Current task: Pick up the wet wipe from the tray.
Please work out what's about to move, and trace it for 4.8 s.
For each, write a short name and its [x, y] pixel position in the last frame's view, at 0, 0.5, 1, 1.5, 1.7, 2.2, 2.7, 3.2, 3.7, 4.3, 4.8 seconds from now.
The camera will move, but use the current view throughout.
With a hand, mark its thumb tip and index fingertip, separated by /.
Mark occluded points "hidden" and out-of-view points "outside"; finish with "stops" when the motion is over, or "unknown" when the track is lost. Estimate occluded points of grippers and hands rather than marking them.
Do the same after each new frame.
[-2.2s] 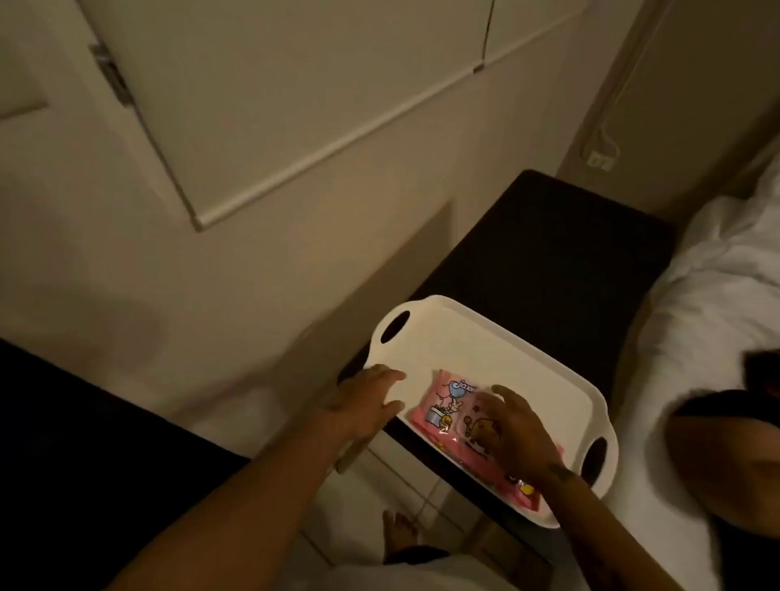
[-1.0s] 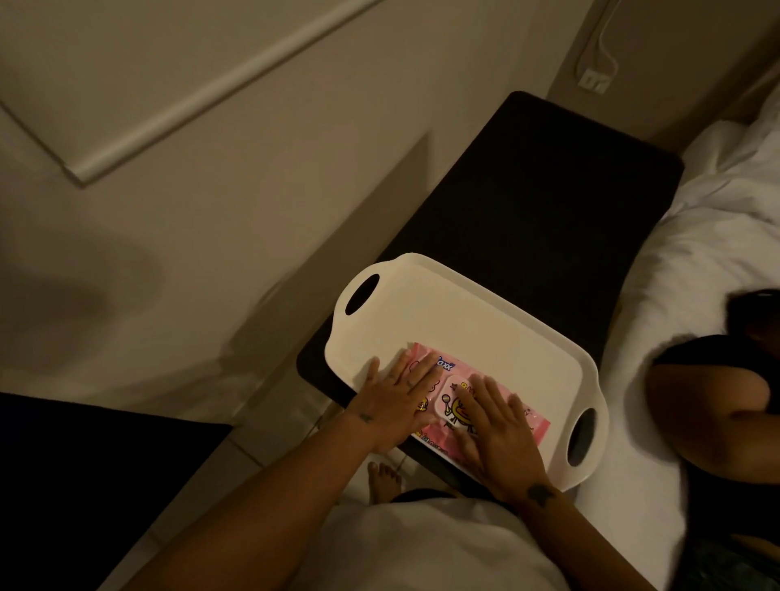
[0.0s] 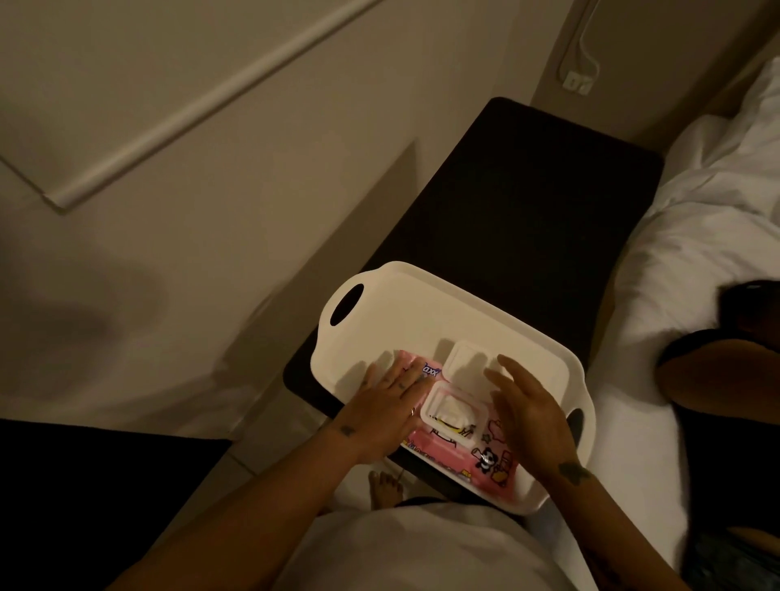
white wet wipe: [452, 412] [452, 412] [454, 408] [456, 403] [470, 401] [461, 381] [416, 381] [403, 382] [400, 384] [403, 387] [405, 376]
left hand: [420, 414]/[434, 369] [453, 423]/[468, 388] [451, 429]/[451, 385] [445, 411]/[448, 381] [447, 413]/[449, 378] [450, 397]/[444, 349] [401, 390]/[408, 364] [395, 387]/[396, 366] [390, 392]/[391, 367] [391, 374]/[392, 375] [389, 362]/[400, 362]
right hand: [496, 406]/[492, 375] [462, 438]/[481, 387] [469, 420]/[465, 399] [475, 419]/[473, 406] [507, 407]/[502, 400] [492, 388]/[489, 385] [466, 365]/[474, 337] [448, 419]/[443, 397] [438, 443]/[432, 423] [440, 445]/[428, 423] [418, 395]/[419, 389]

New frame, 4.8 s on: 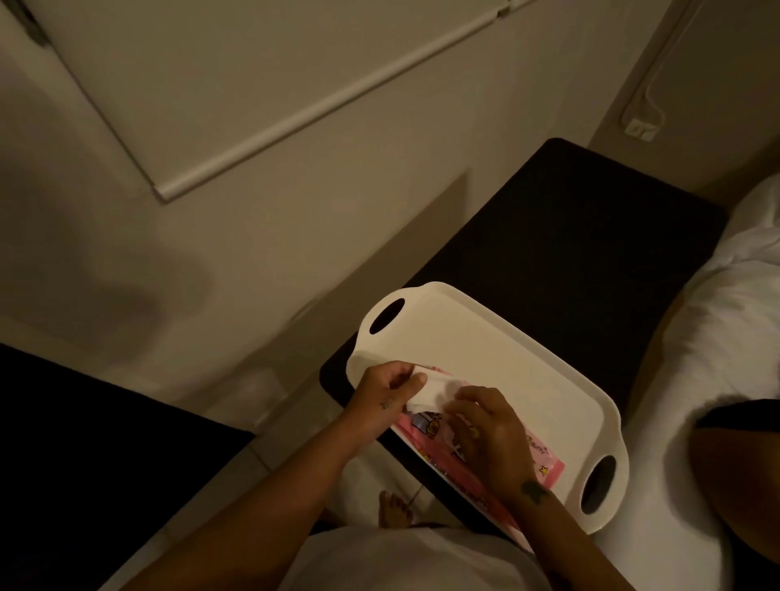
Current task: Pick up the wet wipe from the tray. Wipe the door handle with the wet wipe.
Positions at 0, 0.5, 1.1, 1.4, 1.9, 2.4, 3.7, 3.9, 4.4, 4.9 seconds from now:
white wet wipe: [435, 391] [312, 335] outside hidden hidden hidden hidden hidden hidden hidden
left hand: [422, 375]/[432, 377] [322, 343]/[309, 324] outside unknown
right hand: [446, 410]/[447, 406] [337, 325]/[332, 334] outside outside unknown

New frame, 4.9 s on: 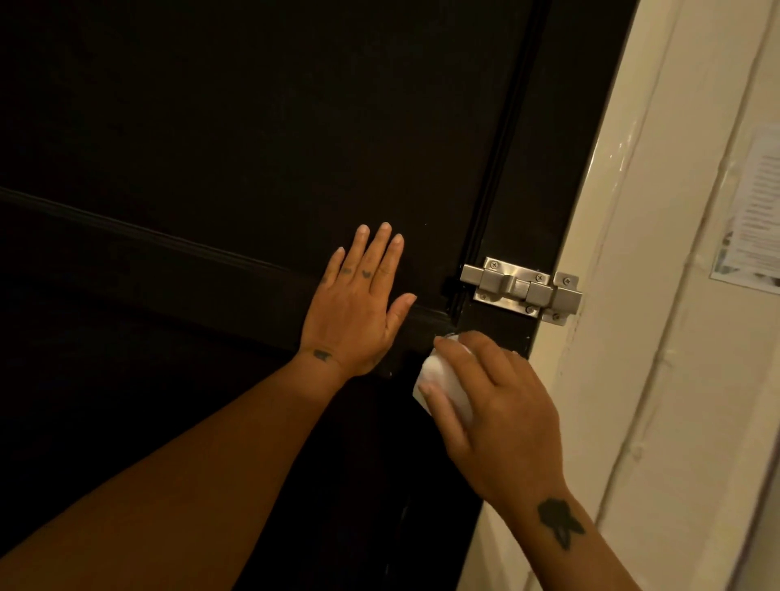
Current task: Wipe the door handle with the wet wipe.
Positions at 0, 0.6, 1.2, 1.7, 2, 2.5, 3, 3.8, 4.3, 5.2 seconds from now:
white wet wipe: [444, 381] [446, 366] [443, 380] [509, 348] [477, 345] [487, 362] [473, 360] [494, 382] [483, 387] [453, 395]
right hand: [427, 380]/[440, 341] [432, 386]/[431, 351] [425, 351]/[431, 338] [505, 319]/[504, 301] [485, 347]/[474, 328] [488, 399]/[474, 357] [464, 399]/[453, 361] [500, 407]/[505, 365] [476, 403]/[477, 368] [435, 394]/[462, 379]

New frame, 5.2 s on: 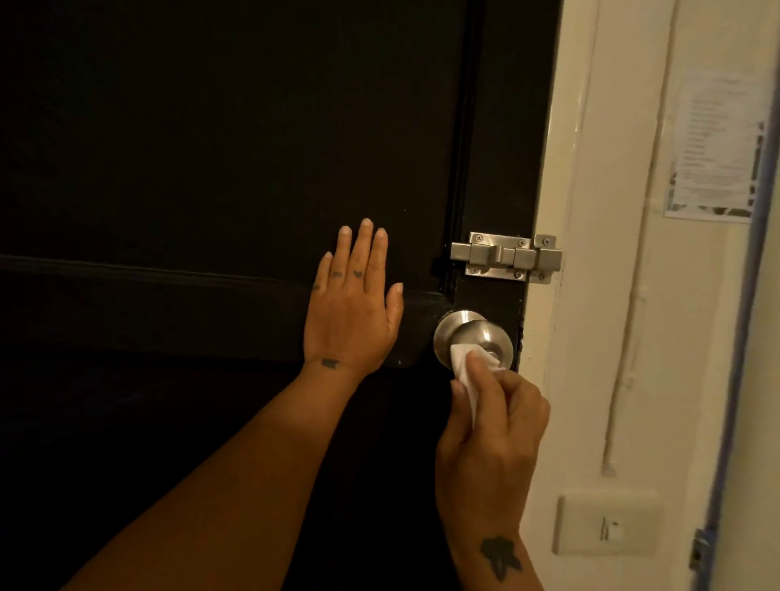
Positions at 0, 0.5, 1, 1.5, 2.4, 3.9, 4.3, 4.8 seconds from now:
white wet wipe: [470, 368] [472, 376] [487, 384] [492, 339] [495, 326] [508, 354] [496, 376] [489, 385]
right hand: [456, 371]/[473, 352] [466, 390]/[480, 357] [488, 402]/[496, 363] [481, 362]/[477, 328] [511, 354]/[493, 313] [507, 366]/[519, 320] [487, 385]/[520, 333] [431, 393]/[532, 347]

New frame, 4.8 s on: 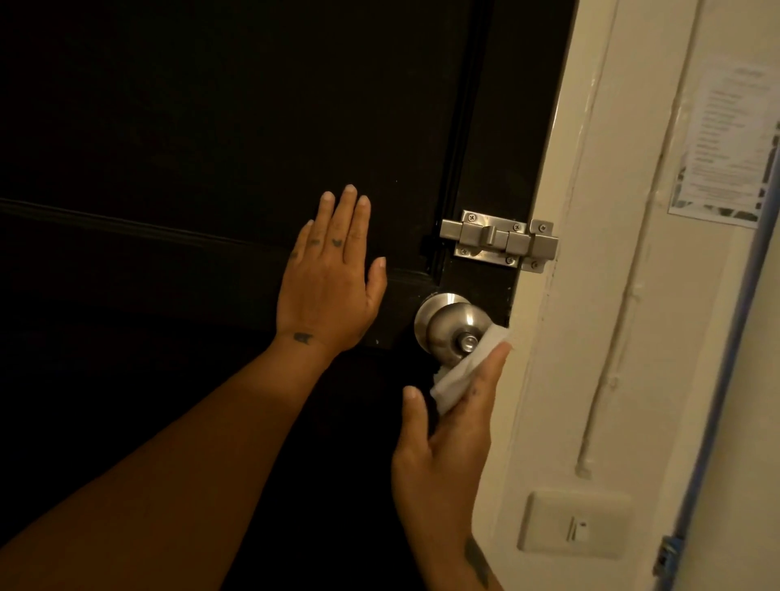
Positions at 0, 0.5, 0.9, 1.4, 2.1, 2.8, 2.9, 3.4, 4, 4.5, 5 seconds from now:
white wet wipe: [467, 370] [427, 320] [449, 320] [445, 402] [444, 348] [483, 363] [507, 336] [491, 362] [445, 355] [415, 316] [501, 290]
right hand: [405, 374]/[515, 333] [395, 350]/[415, 314] [429, 365]/[413, 328] [445, 427]/[451, 392] [438, 351]/[452, 332] [485, 371]/[491, 354] [503, 345]/[509, 322] [499, 361]/[503, 325] [467, 350]/[465, 365] [415, 314]/[431, 334] [489, 278]/[499, 266]

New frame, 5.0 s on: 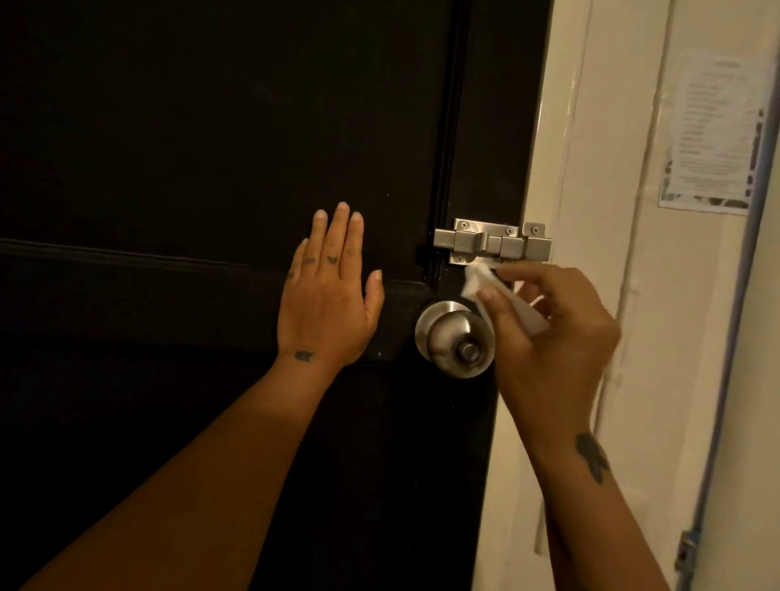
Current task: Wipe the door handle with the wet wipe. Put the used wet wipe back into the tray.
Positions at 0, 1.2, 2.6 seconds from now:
white wet wipe: [497, 296] [523, 552] outside
left hand: [374, 269]/[347, 216] [376, 413]/[365, 368] outside
right hand: [484, 285]/[494, 272] [540, 538]/[546, 521] outside

